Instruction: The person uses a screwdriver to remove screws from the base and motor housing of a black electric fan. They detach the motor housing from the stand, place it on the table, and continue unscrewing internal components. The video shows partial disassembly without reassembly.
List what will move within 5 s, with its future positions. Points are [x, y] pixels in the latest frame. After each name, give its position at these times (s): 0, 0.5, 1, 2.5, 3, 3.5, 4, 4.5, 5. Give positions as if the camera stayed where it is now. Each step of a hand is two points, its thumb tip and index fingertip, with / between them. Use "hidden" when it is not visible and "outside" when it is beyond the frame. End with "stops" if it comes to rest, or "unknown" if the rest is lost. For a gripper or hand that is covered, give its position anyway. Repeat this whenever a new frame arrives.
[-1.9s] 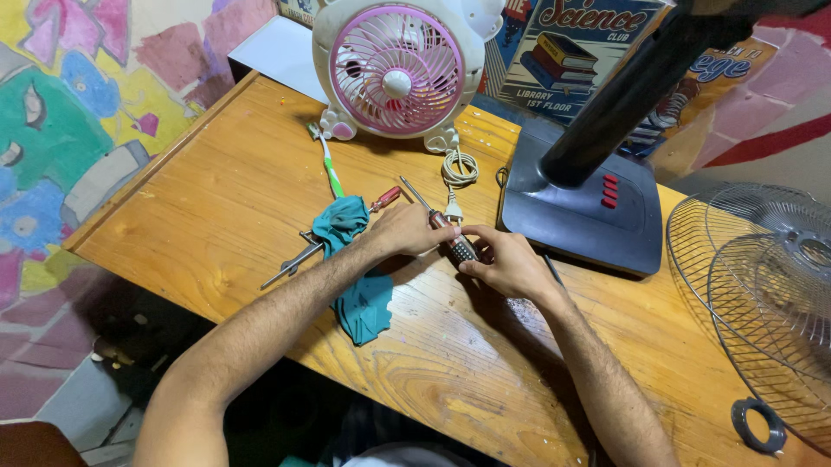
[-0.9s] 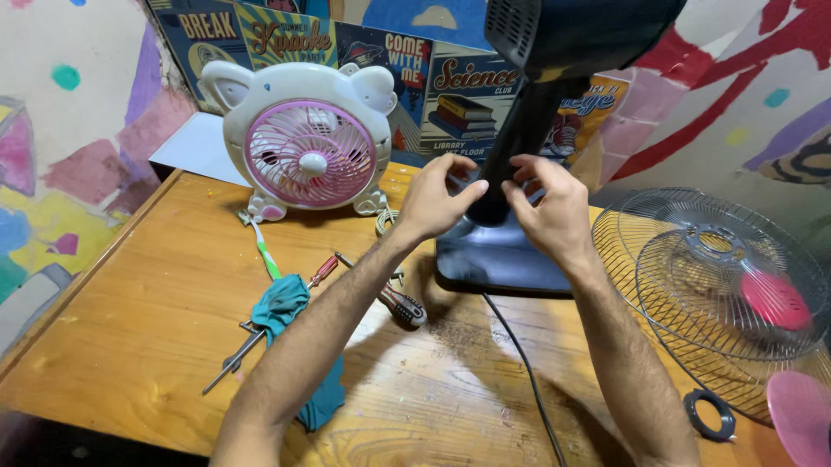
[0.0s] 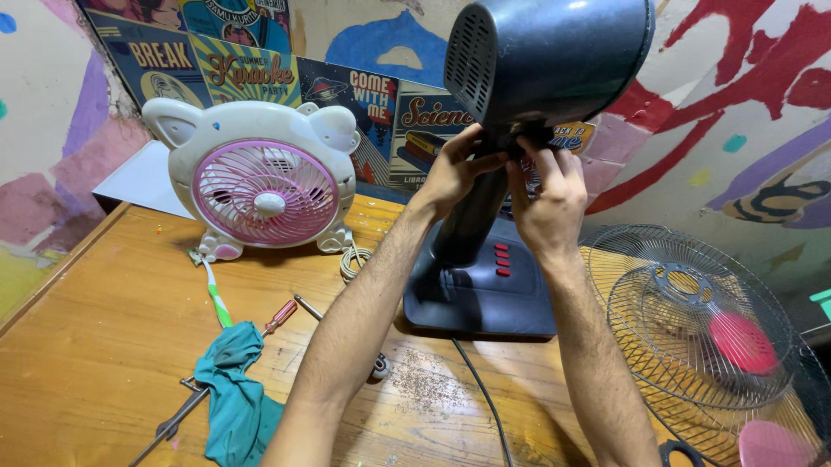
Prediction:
left hand: [503, 159]/[506, 130] [498, 159]/[500, 124] [501, 158]/[509, 127] [508, 155]/[503, 137] [508, 152]/[498, 135] [510, 154]/[506, 137] [507, 153]/[505, 137] [511, 148]/[505, 135] [511, 153]/[484, 129]
right hand: [513, 162]/[523, 138] [510, 145]/[517, 135] [514, 150]/[520, 141] [539, 137]/[509, 131] [528, 138]/[507, 138] [523, 125]/[493, 126] [516, 128]/[499, 119] [505, 128]/[492, 122] [536, 136]/[526, 130]

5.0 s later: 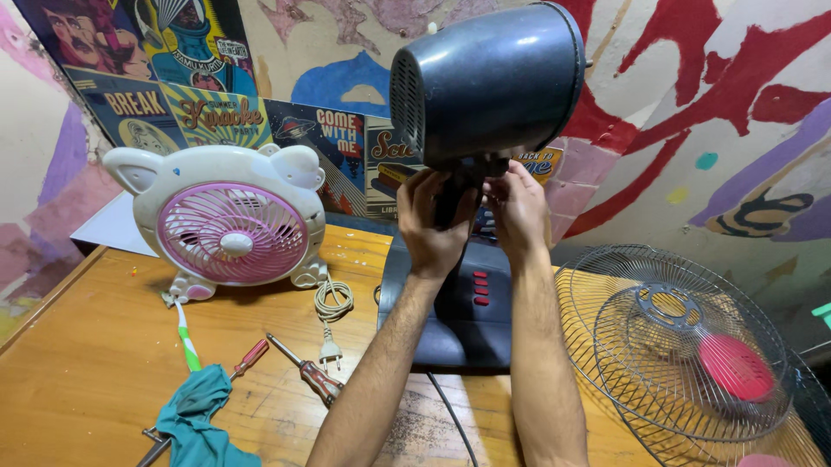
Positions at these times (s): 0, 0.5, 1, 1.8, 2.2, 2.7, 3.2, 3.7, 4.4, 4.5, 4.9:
small metal bolt with nut: hidden hidden hidden hidden [477, 210] [492, 303] [554, 345] [594, 348] [605, 354] [601, 353] [590, 344]
left hand: [472, 191]/[441, 169] [471, 194]/[467, 165] [470, 193]/[470, 160] [457, 207]/[434, 178] [465, 215]/[480, 220] [489, 286]/[499, 288] [551, 355]/[555, 345] [590, 357]/[592, 340] [599, 364]/[604, 348] [597, 362]/[603, 348] [587, 352]/[599, 340]
right hand: [503, 169]/[494, 163] [490, 193]/[488, 186] [469, 191]/[475, 172] [457, 183]/[473, 177] [474, 224]/[486, 216] [529, 304]/[528, 292] [580, 349]/[576, 325] [603, 356]/[599, 335] [606, 332]/[615, 353] [607, 334]/[612, 355] [603, 338]/[605, 330]

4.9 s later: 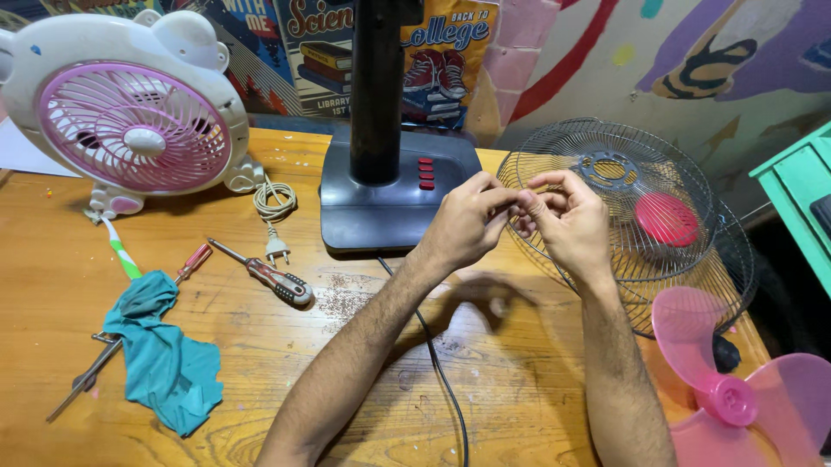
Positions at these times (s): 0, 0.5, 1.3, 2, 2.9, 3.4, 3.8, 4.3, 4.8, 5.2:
small metal bolt with nut: [515, 201] [520, 203] [519, 207] [518, 210] [533, 266] [560, 285] [561, 277] [562, 277] hidden hidden
left hand: [511, 209]/[522, 195] [514, 211]/[519, 197] [515, 215]/[519, 202] [515, 219]/[518, 206] [537, 272]/[535, 248] [521, 294]/[518, 277] [521, 296]/[517, 281] [523, 299]/[521, 283] [472, 231]/[468, 216] [384, 124]/[356, 85]
right hand: [527, 194]/[530, 188] [532, 200]/[529, 190] [531, 204]/[531, 193] [528, 205]/[529, 203] [547, 273]/[541, 263] [575, 292]/[578, 292] [571, 285]/[577, 281] [567, 285]/[580, 283] [505, 232]/[520, 210] [411, 137]/[432, 46]

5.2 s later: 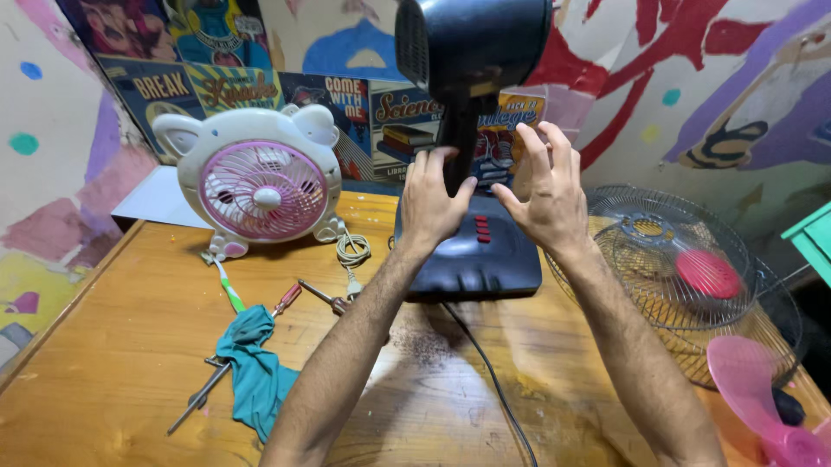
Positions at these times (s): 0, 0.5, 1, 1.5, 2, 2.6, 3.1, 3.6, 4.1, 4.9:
black fan motor housing: [474, 36] [483, 26] [483, 27] [494, 12] [494, 19] [506, 20] [538, 12] [601, 18] [629, 67] [607, 127]
black fan stand with red buttons: [464, 239] [468, 235] [466, 232] [458, 238] [458, 271] [457, 277] [459, 279] [454, 266] [450, 240] [453, 241]
left hand: [472, 182]/[452, 153] [488, 146]/[442, 95] [490, 133]/[448, 97] [490, 134]/[454, 81] [490, 146]/[445, 87] [490, 148]/[445, 85] [489, 154]/[449, 86] [488, 158]/[451, 88] [480, 138]/[440, 79] [477, 149]/[431, 87]
right hand: [496, 192]/[523, 126] [476, 99]/[501, 75] [471, 98]/[497, 69] [481, 90]/[519, 44] [477, 93]/[526, 44] [483, 91]/[542, 42] [505, 72]/[548, 42] [555, 64]/[568, 58] [587, 120]/[606, 104] [548, 178]/[636, 169]

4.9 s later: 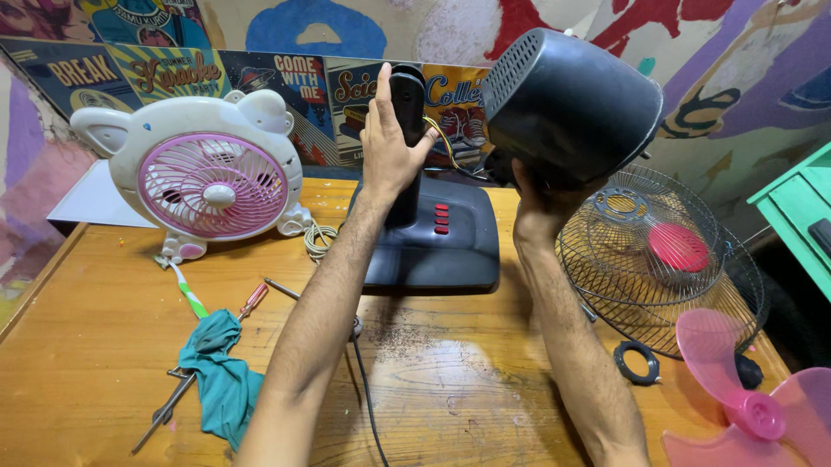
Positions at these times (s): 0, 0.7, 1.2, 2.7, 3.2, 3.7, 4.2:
black fan motor housing: [571, 108] [435, 197] [407, 230] [462, 299] stops
left hand: [438, 133]/[382, 67] [358, 171]/[402, 182] [341, 211]/[381, 214] [448, 304]/[412, 277] [451, 304]/[414, 275] [459, 310]/[420, 276] [464, 311]/[424, 274]
right hand: [514, 163]/[602, 151] [477, 190]/[512, 173] [453, 223]/[461, 178] [523, 254]/[507, 250] [529, 259]/[508, 253] [525, 267]/[506, 262] [523, 266]/[510, 263]

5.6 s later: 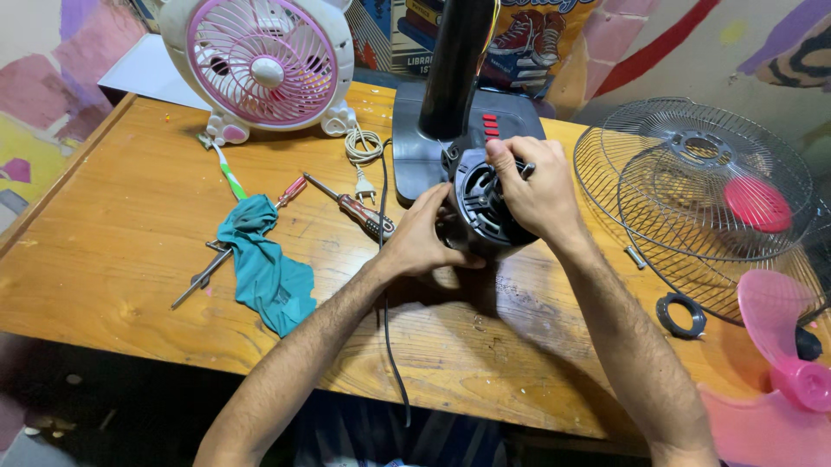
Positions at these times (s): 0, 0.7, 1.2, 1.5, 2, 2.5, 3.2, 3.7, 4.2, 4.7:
large screwdriver with grey, red and black handle: [351, 206] [351, 206] [351, 206] [351, 206] [351, 206] [339, 193] [315, 161] [307, 151] stops
teal cloth: [266, 265] [266, 265] [266, 265] [266, 265] [266, 265] [266, 265] [266, 265] [266, 265] [265, 253] [242, 215]
left hand: [479, 267]/[451, 180] [390, 204]/[383, 168] [293, 174]/[280, 149] [287, 174]/[273, 156] [292, 189]/[285, 172] [291, 189]/[286, 172] [276, 158]/[266, 139] [280, 175]/[266, 159] [285, 298]/[264, 247] [233, 218]/[227, 207]
right hand: [489, 147]/[495, 153] [491, 155]/[514, 117] [323, 171]/[325, 137] [296, 177]/[302, 153] [307, 182]/[313, 171] [304, 178]/[311, 165] [297, 135]/[293, 117] [292, 122]/[289, 102] stops

